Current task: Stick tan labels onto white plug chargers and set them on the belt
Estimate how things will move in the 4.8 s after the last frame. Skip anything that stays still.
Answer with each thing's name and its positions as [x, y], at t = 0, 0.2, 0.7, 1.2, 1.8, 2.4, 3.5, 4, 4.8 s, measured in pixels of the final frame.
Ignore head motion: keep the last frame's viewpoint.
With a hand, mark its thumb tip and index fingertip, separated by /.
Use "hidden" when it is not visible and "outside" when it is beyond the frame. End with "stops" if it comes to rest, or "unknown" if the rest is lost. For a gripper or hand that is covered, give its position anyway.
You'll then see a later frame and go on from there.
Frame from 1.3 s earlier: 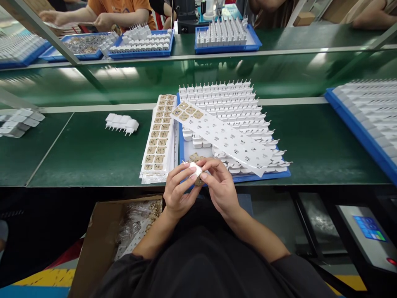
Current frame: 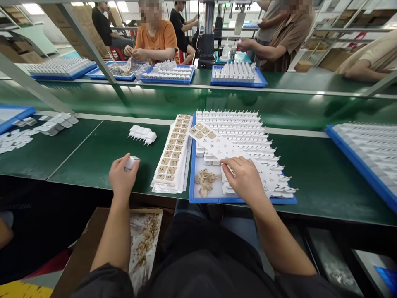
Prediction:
white plug charger: [131, 164] [119, 159] stops
tan label: hidden hidden hidden hidden hidden [246, 158] [216, 220] [220, 200] [213, 196]
left hand: [138, 161]/[131, 155] [127, 156]/[120, 155] [197, 134]/[200, 130] [202, 133]/[205, 131] [202, 133]/[205, 131] [210, 157]/[208, 150] [213, 202]/[213, 186] stops
right hand: [225, 165]/[220, 163] [229, 155]/[225, 153] [212, 134]/[210, 132] [209, 132]/[206, 132] [209, 131]/[206, 132] [247, 161]/[247, 162] [223, 213]/[223, 212] [225, 194]/[226, 194] [220, 191]/[220, 192]

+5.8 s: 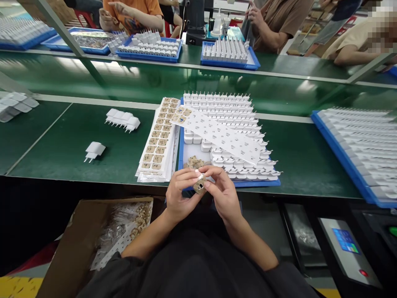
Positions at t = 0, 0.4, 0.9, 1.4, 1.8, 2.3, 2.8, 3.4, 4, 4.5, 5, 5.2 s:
white plug charger: [199, 183] [198, 181] [198, 184] [170, 168] [108, 151] [104, 151] stops
white plug charger: hidden hidden hidden hidden hidden hidden hidden hidden [210, 161] [201, 176] [198, 181] [199, 181]
long, mostly used label sheet: [217, 134] [217, 134] [217, 134] [217, 134] [213, 131] [224, 133] [238, 144] [237, 139] stops
tan label: [200, 187] [200, 188] [199, 188] [199, 159] hidden hidden hidden hidden hidden hidden hidden hidden
tan label: hidden hidden hidden hidden hidden hidden hidden [196, 133] [241, 165] [204, 195] [205, 185] [203, 183]
left hand: [204, 187]/[197, 182] [204, 186]/[200, 187] [203, 189]/[196, 182] [175, 171]/[168, 160] [117, 149]/[107, 142] [157, 135]/[155, 127] [191, 134]/[191, 124] [189, 132]/[192, 128] [220, 179]/[219, 170] [196, 176]/[197, 165] [201, 190]/[198, 174] [202, 190]/[201, 174]
right hand: [204, 182]/[204, 178] [203, 182]/[205, 180] [205, 180]/[201, 177] [206, 156]/[203, 156] [213, 137]/[209, 135] [204, 128]/[197, 129] [206, 138]/[203, 138] [201, 132]/[200, 134] [248, 164]/[247, 164] [210, 190]/[210, 191] [210, 179]/[210, 180] [209, 177]/[210, 177]

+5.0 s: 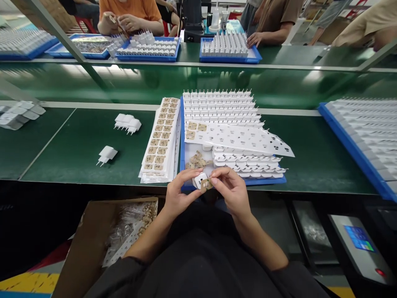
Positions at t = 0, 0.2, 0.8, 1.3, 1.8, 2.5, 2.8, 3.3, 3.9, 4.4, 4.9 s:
white plug charger: [200, 180] [201, 181] [200, 181] [200, 181] [198, 179] [200, 178] [200, 179] [198, 179] [127, 156] [113, 154] [113, 154]
tan label: [207, 185] [204, 183] [202, 183] [201, 182] [198, 181] [203, 184] [202, 185] [198, 183] [204, 162] hidden hidden
left hand: [203, 190]/[199, 174] [204, 190]/[202, 173] [204, 190]/[202, 174] [204, 190]/[202, 175] [201, 188]/[193, 177] [206, 186]/[200, 184] [205, 186]/[200, 185] [203, 188]/[194, 180] [135, 154]/[129, 149] [154, 140]/[154, 139] [191, 135]/[189, 135]
right hand: [211, 179]/[212, 179] [211, 176]/[211, 177] [209, 177]/[209, 177] [206, 177]/[207, 177] [204, 182]/[207, 170] [204, 178]/[204, 176] [204, 178]/[204, 177] [205, 185]/[203, 187] [208, 160]/[206, 158] [215, 144]/[210, 143] [190, 132]/[187, 131]

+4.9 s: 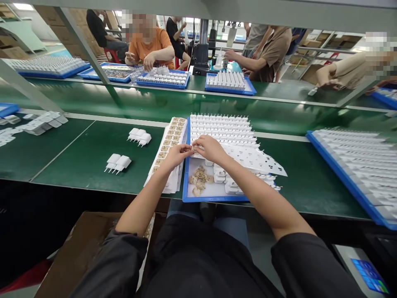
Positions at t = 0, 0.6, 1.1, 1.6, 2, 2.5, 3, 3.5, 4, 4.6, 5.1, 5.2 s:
white plug charger: hidden hidden [220, 173] [215, 180] [210, 183] [207, 188] [209, 187] stops
tan label: hidden [196, 146] [245, 173] [216, 202] [213, 197] [212, 190] [211, 190] [209, 190] stops
left hand: [196, 151]/[194, 151] [194, 141]/[191, 147] [220, 180]/[218, 170] [208, 178]/[204, 171] [202, 183]/[206, 177] [205, 199]/[204, 182] [206, 198]/[206, 182] [207, 198]/[207, 183] [207, 196]/[207, 184] [207, 196]/[202, 185] [208, 195]/[206, 193] [208, 195]/[206, 192]
right hand: [195, 147]/[193, 147] [202, 146]/[199, 147] [252, 174]/[253, 174] [223, 198]/[224, 198] [219, 191]/[220, 192] [217, 186]/[219, 187] [217, 186]/[218, 186] [215, 187]/[216, 186] [214, 185]/[214, 187] [209, 189]/[209, 182] [210, 186]/[211, 185] [213, 185]/[211, 184]

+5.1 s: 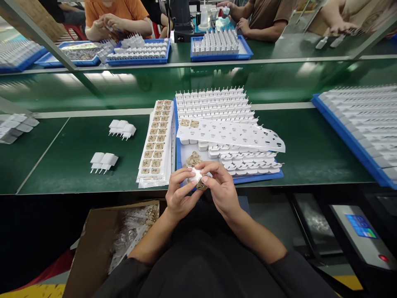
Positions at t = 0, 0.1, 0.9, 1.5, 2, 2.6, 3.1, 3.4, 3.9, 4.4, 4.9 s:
white plug charger: [198, 177] [198, 178] [193, 177] [193, 180] [196, 181] [136, 167] [110, 161] [110, 161] [110, 161] [110, 161] hidden
tan label: [202, 184] [201, 183] [197, 182] [200, 187] [200, 187] [195, 159] hidden hidden hidden hidden hidden
tan label: [194, 123] [194, 123] [194, 123] [194, 123] [194, 123] [194, 123] [194, 123] [194, 123] [192, 123] [226, 133] [222, 174]
left hand: [202, 184]/[197, 185] [202, 184]/[196, 184] [200, 185]/[192, 181] [199, 187]/[194, 189] [200, 189]/[194, 186] [142, 165]/[135, 159] [139, 144]/[137, 139] [184, 121]/[180, 127] [187, 123]/[188, 121] [198, 134]/[195, 129] [207, 156]/[201, 148]
right hand: [202, 177]/[202, 176] [205, 175]/[202, 175] [201, 178]/[198, 173] [202, 180]/[200, 180] [204, 182]/[202, 183] [198, 159]/[195, 156] [208, 137]/[204, 136] [196, 121]/[193, 119] [195, 121]/[193, 123] [235, 129]/[235, 131] [230, 172]/[229, 173]

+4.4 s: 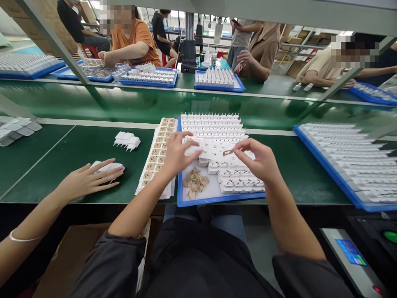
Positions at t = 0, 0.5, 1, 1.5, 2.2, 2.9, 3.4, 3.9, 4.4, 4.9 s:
white plug charger: hidden [210, 165] [205, 184] [203, 191] [203, 192] [204, 190] [206, 189] [205, 189] [193, 184] [116, 164]
tan label: [228, 152] [224, 187] [210, 194] [206, 192] [205, 193] [205, 191] [208, 194] [207, 192] [208, 188] hidden
left hand: [201, 151]/[198, 146] [209, 171]/[203, 164] [202, 192]/[200, 179] [205, 199]/[205, 182] [206, 199]/[206, 182] [205, 198]/[205, 183] [208, 196]/[207, 189] [207, 195]/[204, 188] [195, 191]/[191, 178] [124, 162]/[115, 155]
right hand: [235, 149]/[235, 150] [229, 186]/[229, 187] [213, 191]/[213, 192] [211, 188]/[211, 188] [210, 189]/[210, 189] [212, 184]/[214, 181] [209, 190]/[209, 187] [210, 189]/[206, 186] [209, 186]/[207, 185] [207, 171]/[205, 169]

